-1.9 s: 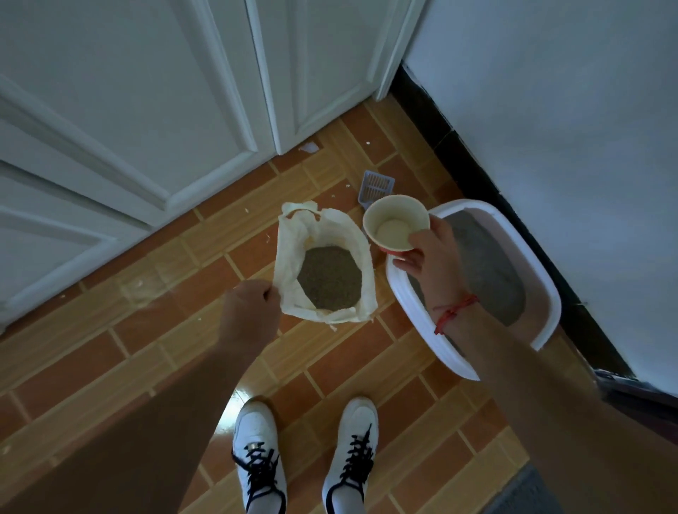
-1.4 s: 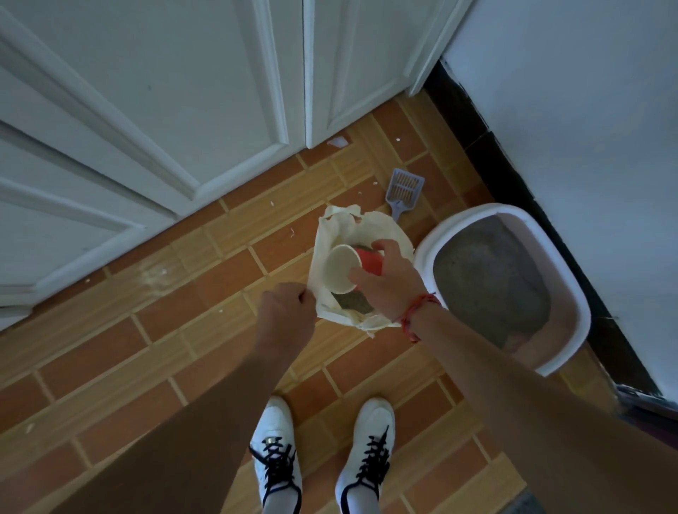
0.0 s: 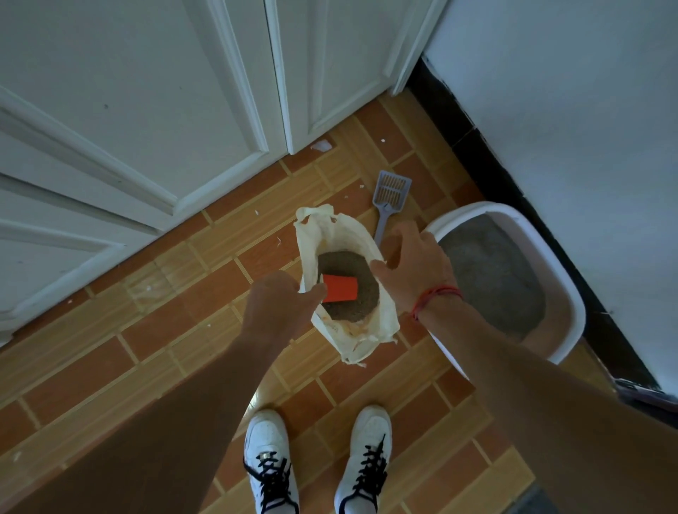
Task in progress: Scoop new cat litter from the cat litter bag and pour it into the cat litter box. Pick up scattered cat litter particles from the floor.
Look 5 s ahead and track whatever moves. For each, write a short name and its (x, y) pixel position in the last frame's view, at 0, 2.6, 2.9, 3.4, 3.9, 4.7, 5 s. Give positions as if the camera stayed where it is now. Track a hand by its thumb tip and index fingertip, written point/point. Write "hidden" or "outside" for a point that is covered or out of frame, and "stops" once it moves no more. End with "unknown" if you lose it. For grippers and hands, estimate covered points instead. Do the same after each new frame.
white and yellow cat litter bag: (345, 286) (59, 315) (54, 295) (67, 293) stops
left hand: (325, 283)/(304, 303) outside outside outside (118, 302)/(116, 293) unknown
right hand: (374, 259)/(391, 238) (79, 257)/(90, 255) (78, 238)/(93, 233) (70, 258)/(109, 223) (254, 272)/(276, 255) unknown

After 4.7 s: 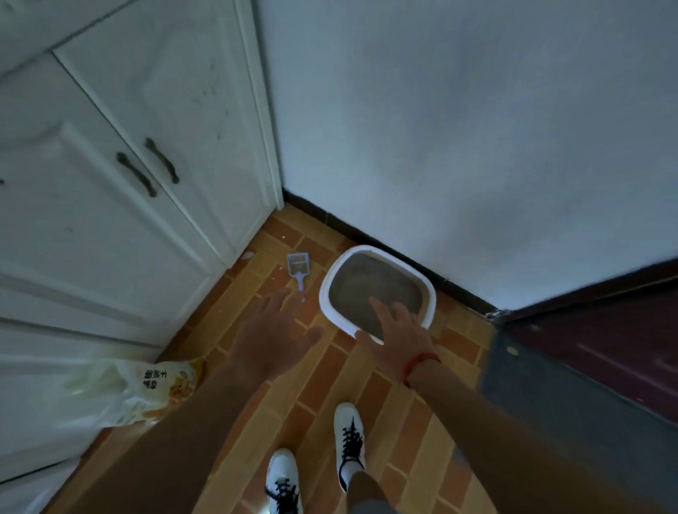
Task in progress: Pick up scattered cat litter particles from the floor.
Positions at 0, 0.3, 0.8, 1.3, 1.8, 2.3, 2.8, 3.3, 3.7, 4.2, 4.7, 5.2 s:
left hand: (322, 326)/(301, 291) (321, 363)/(313, 312) (325, 382)/(309, 321) (328, 378)/(314, 341) (327, 366)/(318, 343) (307, 332)/(314, 332) (292, 338)/(307, 335) (298, 339)/(311, 337) (300, 341)/(313, 339) (314, 349)/(328, 349) (310, 347)/(320, 349) (308, 348)/(319, 350)
right hand: (357, 332)/(372, 298) (378, 371)/(401, 327) (389, 386)/(412, 341) (377, 373)/(388, 343) (354, 363)/(362, 346) (348, 356)/(354, 346) (342, 354)/(341, 353) (341, 351)/(340, 352) (341, 350)/(341, 352) (318, 363)/(318, 363) (350, 354)/(349, 353) (351, 353)/(350, 352)

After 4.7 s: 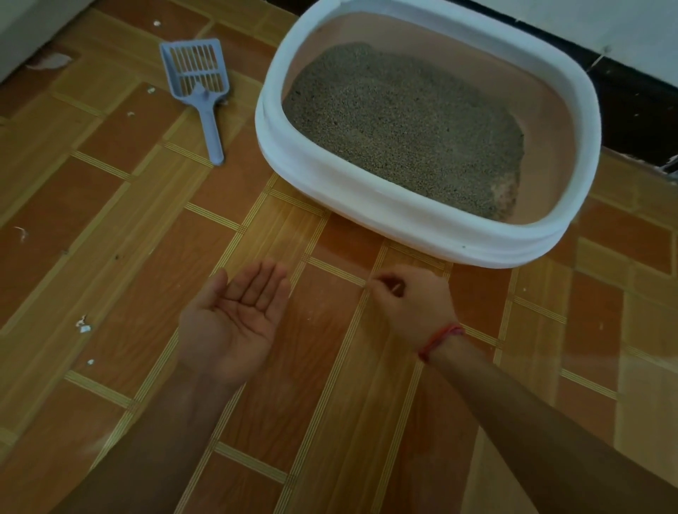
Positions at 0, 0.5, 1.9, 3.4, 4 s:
left hand: (232, 267)/(266, 265) (230, 270)/(265, 269) (243, 271)/(288, 266) (231, 311)/(286, 293) (214, 277)/(254, 265)
right hand: (371, 278)/(366, 279) (370, 279)/(367, 277) (344, 302)/(339, 310) (236, 327)/(234, 324) (356, 293)/(353, 291)

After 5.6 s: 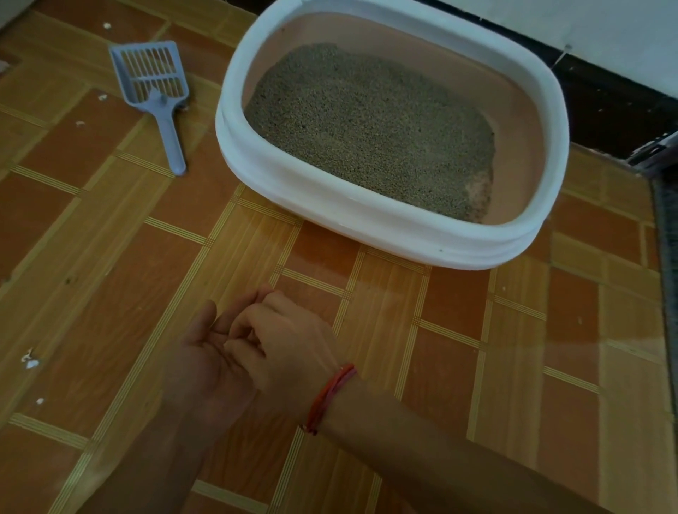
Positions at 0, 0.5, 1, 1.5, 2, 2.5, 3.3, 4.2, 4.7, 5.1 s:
small bunch of grey litter granules: hidden (263, 353) (288, 362) (296, 367) (319, 371) (299, 359) (309, 357) (297, 352) (288, 354) (270, 352)
left hand: (216, 320)/(273, 303) (251, 299)/(290, 291) (284, 303)/(327, 304) (295, 307)/(342, 310) (322, 315)/(366, 322) (299, 302)/(343, 302) (312, 298)/(362, 298) (300, 296)/(347, 293) (291, 296)/(333, 295) unknown
right hand: (225, 335)/(235, 334) (373, 348)/(367, 347) (414, 370)/(411, 366) (399, 358)/(398, 361) (347, 365)/(345, 360) (429, 361)/(426, 356) (340, 343)/(340, 346) (478, 349)/(479, 346) (455, 344)/(456, 351) unknown

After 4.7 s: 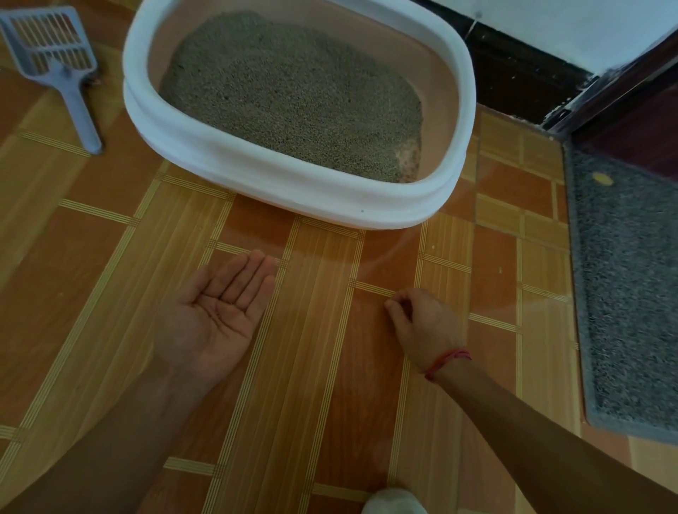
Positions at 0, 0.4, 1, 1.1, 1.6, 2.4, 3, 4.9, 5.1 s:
small bunch of grey litter granules: (216, 318) (198, 318) (171, 319) (170, 317) (165, 317) (165, 317) (165, 317) (167, 323) (156, 323)

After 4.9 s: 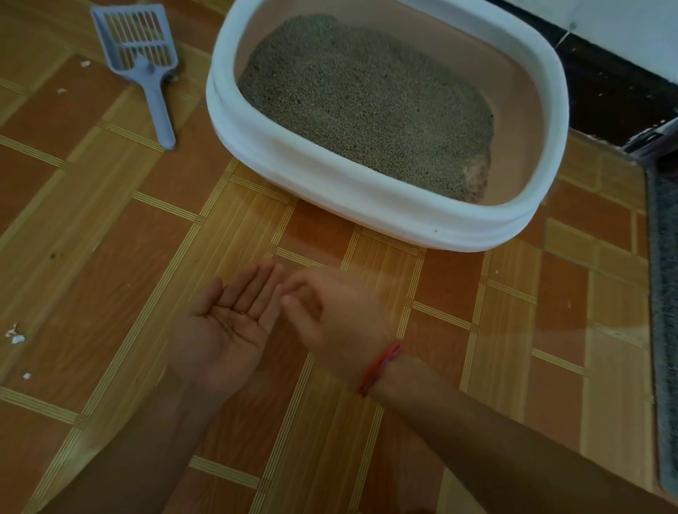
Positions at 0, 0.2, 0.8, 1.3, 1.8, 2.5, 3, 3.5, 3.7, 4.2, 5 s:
small bunch of grey litter granules: (229, 329) (220, 328) (224, 326) (216, 329) (204, 337) (184, 352) (205, 333) (219, 331) (228, 336) (210, 334) (209, 334)
left hand: (226, 280)/(263, 270) (218, 277)/(253, 268) (224, 274)/(260, 265) (214, 277)/(252, 266) (241, 296)/(283, 282) (186, 290)/(224, 280) (203, 278)/(239, 268) (218, 282)/(254, 271) (227, 288)/(269, 277) (210, 280)/(248, 269) (207, 284)/(244, 275)
right hand: (290, 291)/(288, 291) (363, 273)/(360, 274) (362, 265)/(361, 267) (357, 264)/(361, 270) (240, 322)/(253, 319) (367, 278)/(364, 277) (368, 269)/(367, 269) (318, 279)/(319, 287) (238, 316)/(242, 322) (330, 283)/(327, 285) (365, 258)/(363, 262)

